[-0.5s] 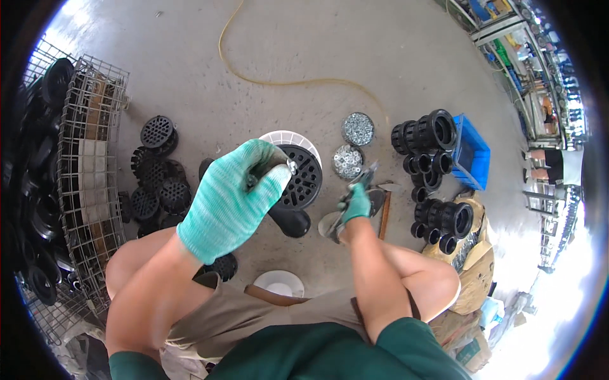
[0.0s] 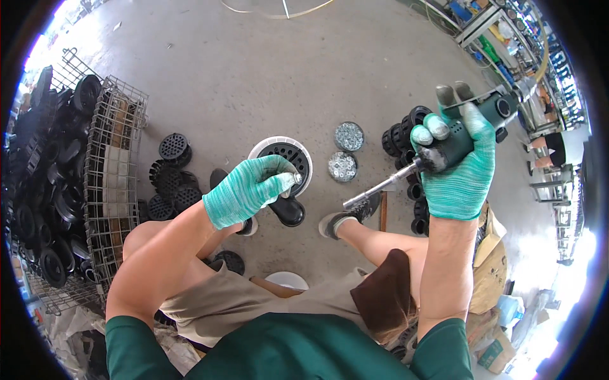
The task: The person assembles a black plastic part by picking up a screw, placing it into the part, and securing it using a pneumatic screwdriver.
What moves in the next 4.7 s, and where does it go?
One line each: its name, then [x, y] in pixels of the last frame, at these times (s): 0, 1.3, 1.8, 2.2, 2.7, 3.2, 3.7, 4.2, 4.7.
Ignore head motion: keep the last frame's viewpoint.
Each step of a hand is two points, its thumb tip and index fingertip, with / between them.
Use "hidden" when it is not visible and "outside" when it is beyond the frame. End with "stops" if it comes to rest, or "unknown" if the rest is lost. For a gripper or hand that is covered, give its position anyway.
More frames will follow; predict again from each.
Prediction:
green pneumatic screwdriver with air hose: [459, 139] [366, 127] [338, 136] [329, 143] [305, 154] [310, 148] [321, 150] [318, 148] [324, 148]
left hand: [292, 180]/[297, 179] [294, 178]/[293, 169] [298, 176]/[295, 169] [300, 166]/[301, 162] [301, 175]/[302, 163] [298, 171]/[304, 169] [304, 176]/[302, 169] stops
right hand: [478, 111]/[461, 90] [334, 131]/[338, 119] [309, 151]/[311, 131] [300, 157]/[304, 133] [282, 173]/[286, 145] [293, 166]/[291, 150] stops

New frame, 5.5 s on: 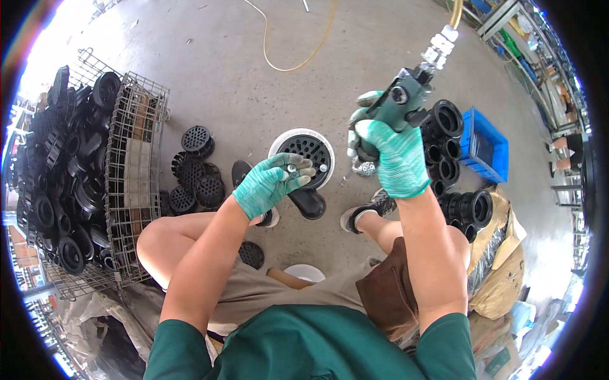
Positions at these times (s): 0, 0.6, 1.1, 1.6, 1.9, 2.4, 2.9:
green pneumatic screwdriver with air hose: [392, 109] [454, 127] [479, 135] [416, 134] [397, 138] [391, 143] [380, 148]
small silver screw: [291, 169] hidden hidden [374, 148] [356, 153] [350, 156] hidden
left hand: [291, 171]/[302, 157] [334, 157]/[339, 153] [364, 140]/[361, 135] [372, 139]/[372, 140] [353, 152]/[359, 144] [344, 158]/[347, 148] [346, 158]/[336, 153]
right hand: [364, 127]/[363, 103] [439, 122]/[435, 108] [464, 128]/[461, 117] [392, 151]/[394, 133] [369, 158]/[373, 131] [360, 162]/[365, 139] [352, 169]/[354, 143]

